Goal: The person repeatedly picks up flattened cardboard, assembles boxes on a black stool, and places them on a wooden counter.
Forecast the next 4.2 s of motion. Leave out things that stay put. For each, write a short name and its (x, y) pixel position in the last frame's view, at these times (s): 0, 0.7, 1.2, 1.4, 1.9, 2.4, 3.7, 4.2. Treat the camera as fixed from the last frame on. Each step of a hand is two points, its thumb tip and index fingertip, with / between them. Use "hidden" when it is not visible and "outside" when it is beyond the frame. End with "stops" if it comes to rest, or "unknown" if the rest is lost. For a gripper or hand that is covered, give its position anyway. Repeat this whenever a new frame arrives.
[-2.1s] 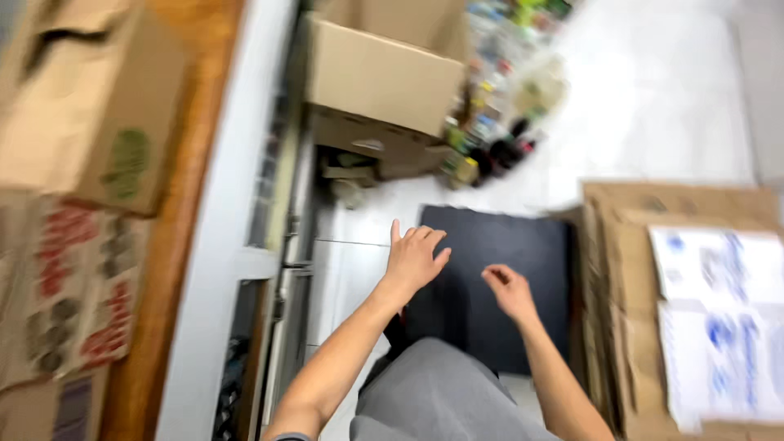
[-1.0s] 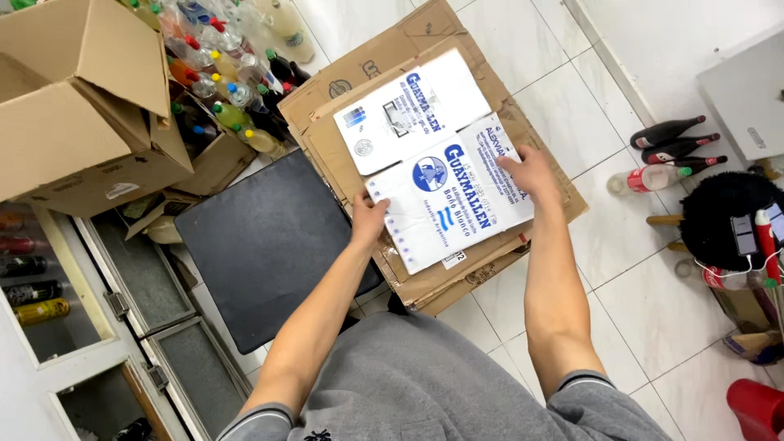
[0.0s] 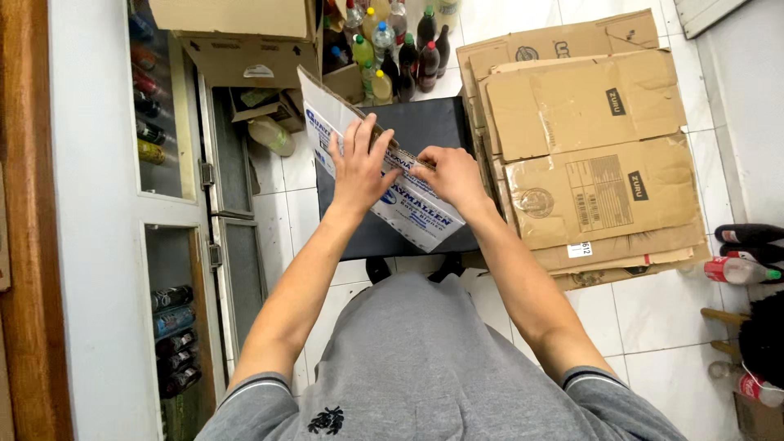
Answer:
white Guaymallen cardboard box: (382, 172) (394, 174) (398, 157) (407, 158) (402, 156) (409, 159) (418, 154) (414, 160)
left hand: (395, 170)/(389, 136) (387, 182)/(374, 170) (372, 186)/(388, 118) (376, 191)/(390, 125) (331, 173)/(331, 134) (357, 182)/(365, 164) (372, 141)/(363, 140) (364, 184)/(361, 182)
right hand: (413, 168)/(417, 162) (445, 157)/(444, 161) (458, 144)/(452, 141) (446, 173)/(440, 160) (408, 156)/(395, 130) (404, 202)/(390, 165) (470, 134)/(477, 127) (469, 169)/(467, 166)

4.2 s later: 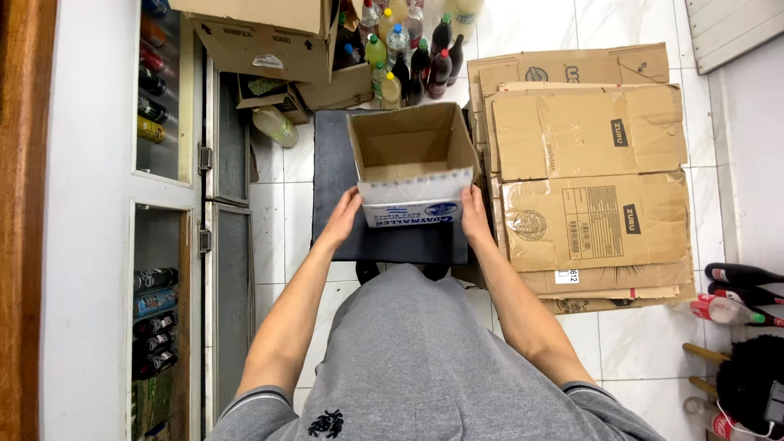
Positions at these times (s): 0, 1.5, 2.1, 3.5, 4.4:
white Guaymallen cardboard box: (412, 169) (407, 183) (412, 186) (423, 189) (352, 168)
left hand: (359, 188)/(357, 184) (373, 184)/(376, 150) (352, 187)/(360, 167) (397, 212)/(389, 181) (336, 221)/(309, 210)
right hand: (465, 185)/(464, 181) (435, 198)/(435, 195) (394, 223)/(389, 182) (430, 207)/(456, 176) (397, 179)/(411, 151)

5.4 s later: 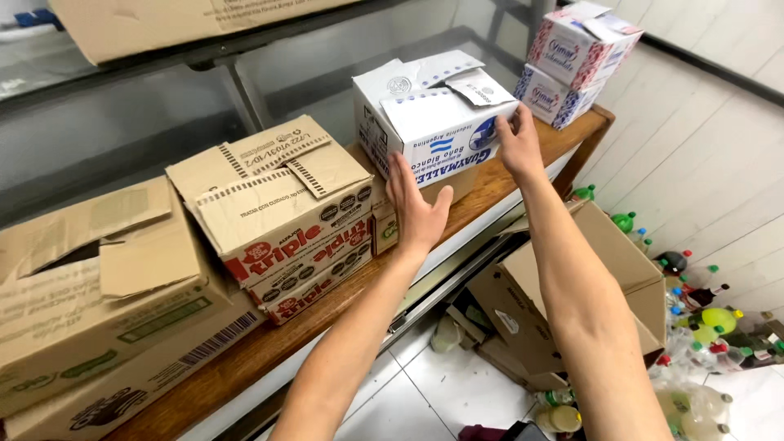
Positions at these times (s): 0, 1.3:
white Guaymallen cardboard box: (435, 116) (392, 110)
left hand: (451, 189)/(398, 151) (428, 182)/(373, 148)
right hand: (500, 115)/(510, 95) (447, 118)/(467, 85)

